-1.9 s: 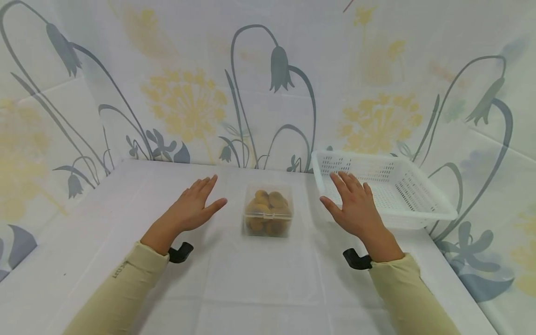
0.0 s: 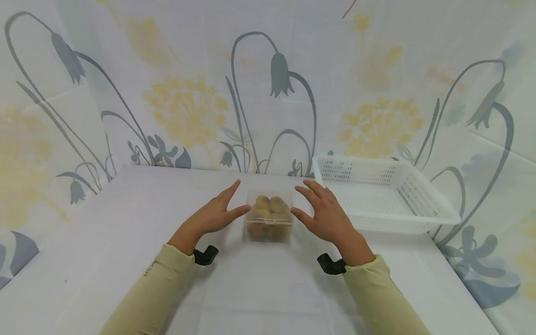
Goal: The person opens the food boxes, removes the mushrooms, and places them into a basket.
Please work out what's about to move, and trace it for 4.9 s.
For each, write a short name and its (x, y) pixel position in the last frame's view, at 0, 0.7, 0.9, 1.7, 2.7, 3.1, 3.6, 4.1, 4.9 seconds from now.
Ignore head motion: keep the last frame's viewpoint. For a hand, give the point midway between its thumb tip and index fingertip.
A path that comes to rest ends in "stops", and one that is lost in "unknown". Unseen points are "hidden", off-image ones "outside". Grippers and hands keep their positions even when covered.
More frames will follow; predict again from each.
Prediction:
left hand: (248, 193) (252, 204) (253, 206) (255, 208) (258, 209) stops
right hand: (296, 199) (283, 206) (280, 208) (272, 214) (269, 218) (269, 219) (268, 219) (268, 218) (269, 207)

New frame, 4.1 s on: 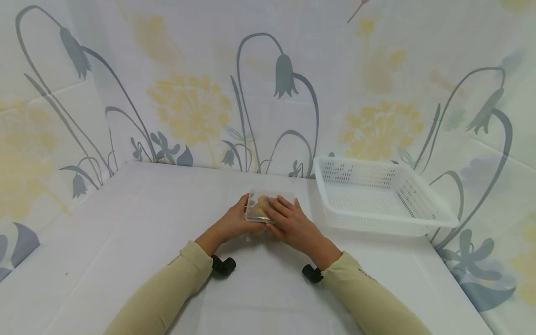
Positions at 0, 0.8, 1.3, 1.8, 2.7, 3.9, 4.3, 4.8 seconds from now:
left hand: (263, 208) (264, 209) (261, 210) (261, 212) (260, 214) stops
right hand: (269, 217) (271, 206) (273, 198) (277, 184) (292, 172) (293, 184) stops

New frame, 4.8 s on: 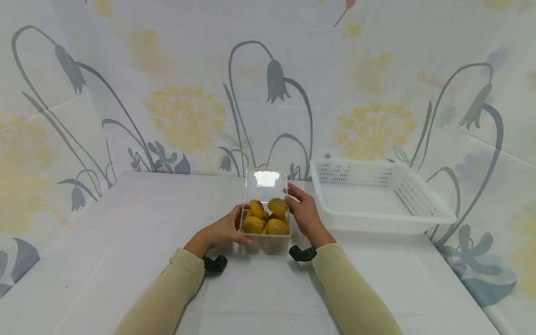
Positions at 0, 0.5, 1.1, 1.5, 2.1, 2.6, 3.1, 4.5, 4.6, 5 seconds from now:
yellow-brown mushroom: (277, 207) (277, 207) (277, 207) (277, 207) (276, 205) (276, 206) (277, 204) (288, 193) (290, 192) (298, 188)
right hand: (289, 189) (290, 187) (286, 187) (277, 195) (272, 204) (273, 205) (274, 202) (286, 187) (288, 186) (296, 182)

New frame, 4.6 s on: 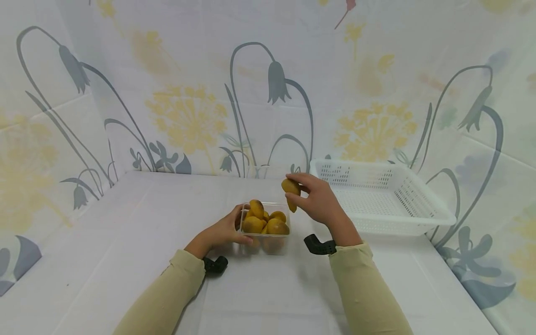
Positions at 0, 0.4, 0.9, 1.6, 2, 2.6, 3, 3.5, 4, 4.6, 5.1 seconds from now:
yellow-brown mushroom: (291, 192) (298, 188) (313, 183) (328, 179) (334, 180) (338, 184) (338, 189) (338, 192) (339, 196) (340, 209) (340, 209)
right hand: (288, 186) (297, 183) (311, 176) (328, 171) (334, 170) (338, 174) (338, 180) (337, 183) (335, 187) stops

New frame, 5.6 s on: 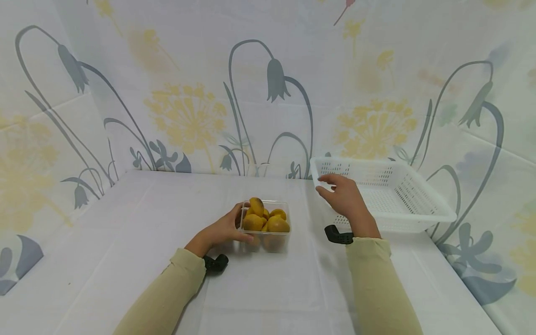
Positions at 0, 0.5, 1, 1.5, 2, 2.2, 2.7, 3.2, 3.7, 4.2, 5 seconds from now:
right hand: (320, 184) (308, 187) (296, 191) (287, 196) (281, 201) (279, 204) (276, 212) (275, 217) (274, 223) (274, 224) (277, 218)

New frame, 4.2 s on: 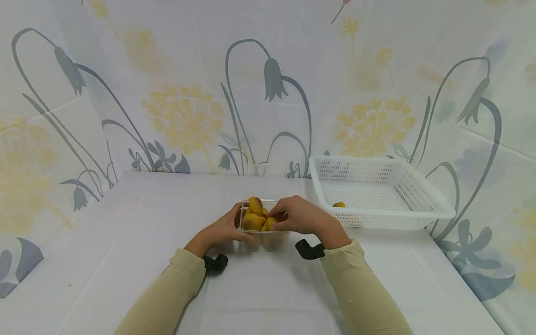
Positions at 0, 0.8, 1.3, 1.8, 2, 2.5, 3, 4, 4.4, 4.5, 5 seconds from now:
yellow-brown mushroom: (273, 222) (275, 219) (278, 217) (281, 213) (282, 211) (287, 205) (294, 200) (319, 187) (329, 181) (332, 180) (343, 175)
right hand: (273, 223) (275, 217) (277, 214) (281, 206) (282, 203) (289, 195) (298, 191) (325, 177) (337, 171) (340, 170) (353, 166)

